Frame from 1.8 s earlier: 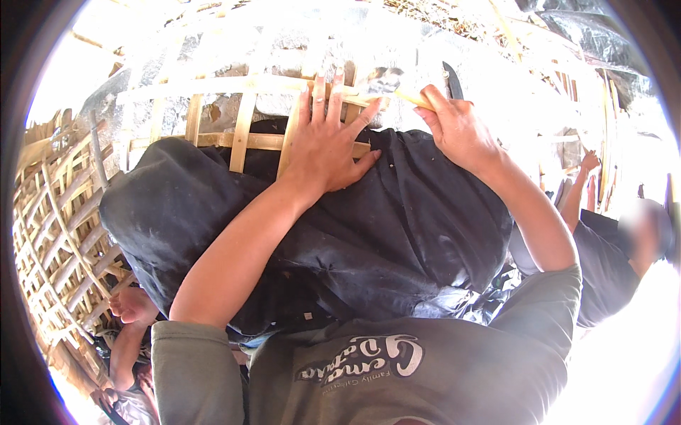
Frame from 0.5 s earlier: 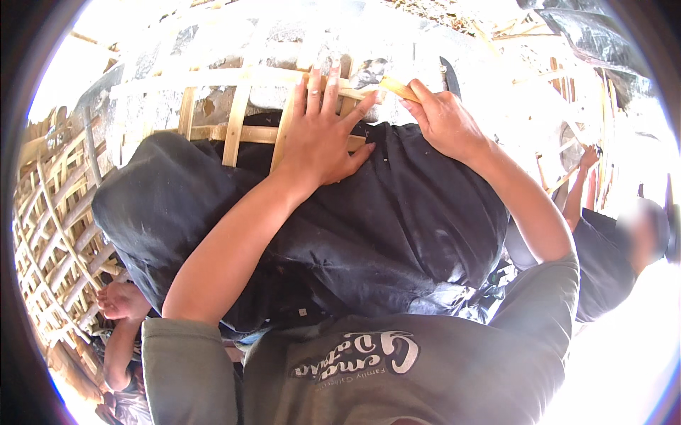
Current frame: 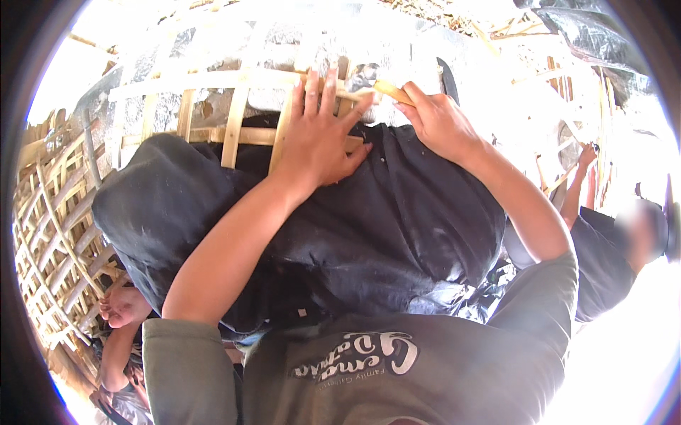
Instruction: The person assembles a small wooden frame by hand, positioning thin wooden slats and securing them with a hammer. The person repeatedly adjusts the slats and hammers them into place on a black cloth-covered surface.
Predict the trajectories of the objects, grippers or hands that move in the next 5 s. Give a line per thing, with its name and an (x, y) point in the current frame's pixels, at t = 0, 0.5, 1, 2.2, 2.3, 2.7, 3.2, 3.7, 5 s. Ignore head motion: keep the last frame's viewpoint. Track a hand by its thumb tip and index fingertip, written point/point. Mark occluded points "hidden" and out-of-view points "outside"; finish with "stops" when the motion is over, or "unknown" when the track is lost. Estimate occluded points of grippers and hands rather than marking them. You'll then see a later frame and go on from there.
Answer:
wooden-handled claw hammer: (400, 95) (403, 96) (400, 96) (406, 100) (418, 97) (399, 97) (421, 91) (429, 84) (416, 84)

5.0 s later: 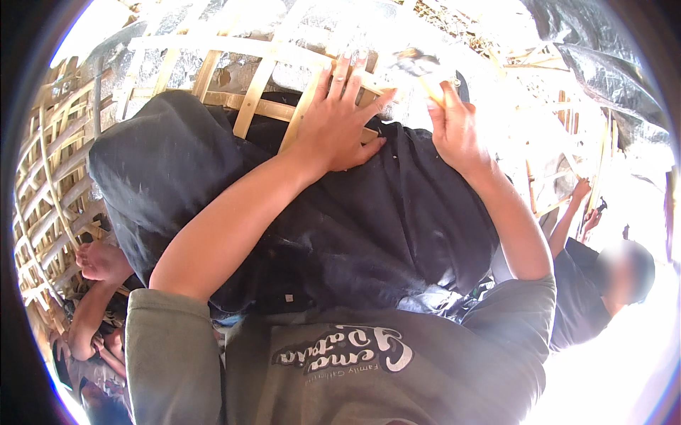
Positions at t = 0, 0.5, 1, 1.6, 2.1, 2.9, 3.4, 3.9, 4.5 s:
wooden-handled claw hammer: (433, 90) (411, 98) (446, 84) (433, 65) (403, 74) (391, 76) (394, 76) (393, 78) (418, 58)
bamboo slat lattice frame: (271, 51) (271, 53) (273, 52) (281, 45) (281, 43) (260, 31) (264, 26) (274, 26) (290, 32)
left hand: (382, 134)/(394, 90) (381, 135)/(392, 92) (383, 135)/(396, 91) (384, 135)/(394, 87) (380, 129)/(388, 86) (274, 40)/(264, 29) (280, 40)/(261, 42) (298, 15)/(279, 25) (301, 19)/(284, 28)
right hand: (424, 103)/(429, 95) (417, 107)/(423, 101) (436, 94)/(443, 82) (431, 59)/(434, 55) (402, 82)/(404, 72) (403, 84)/(401, 77) (404, 85)/(403, 77) (401, 86)/(402, 80) (421, 63)/(421, 61)

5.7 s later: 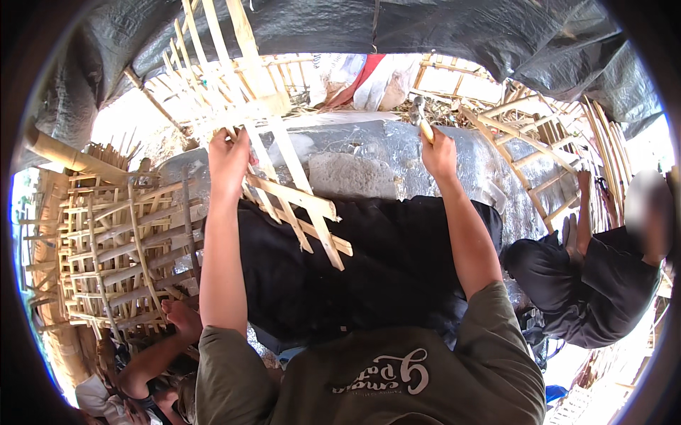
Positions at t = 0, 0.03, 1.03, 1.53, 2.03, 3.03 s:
wooden-handled claw hammer: (427, 131) (427, 132) (462, 120) (502, 144) (489, 139) (470, 138)
bamboo slat lattice frame: (247, 122) (247, 126) (346, 78) (320, 161) (305, 216) (308, 228)
left hand: (248, 127)/(247, 139) (248, 130)/(246, 142) (312, 64)/(297, 62) (283, 182)/(275, 170) (282, 228)/(278, 220) (282, 239)/(280, 231)
right hand: (422, 132)/(424, 129) (422, 134)/(424, 130) (456, 116)/(448, 122) (495, 135)/(485, 139) (481, 131)/(472, 141) (462, 134)/(457, 144)

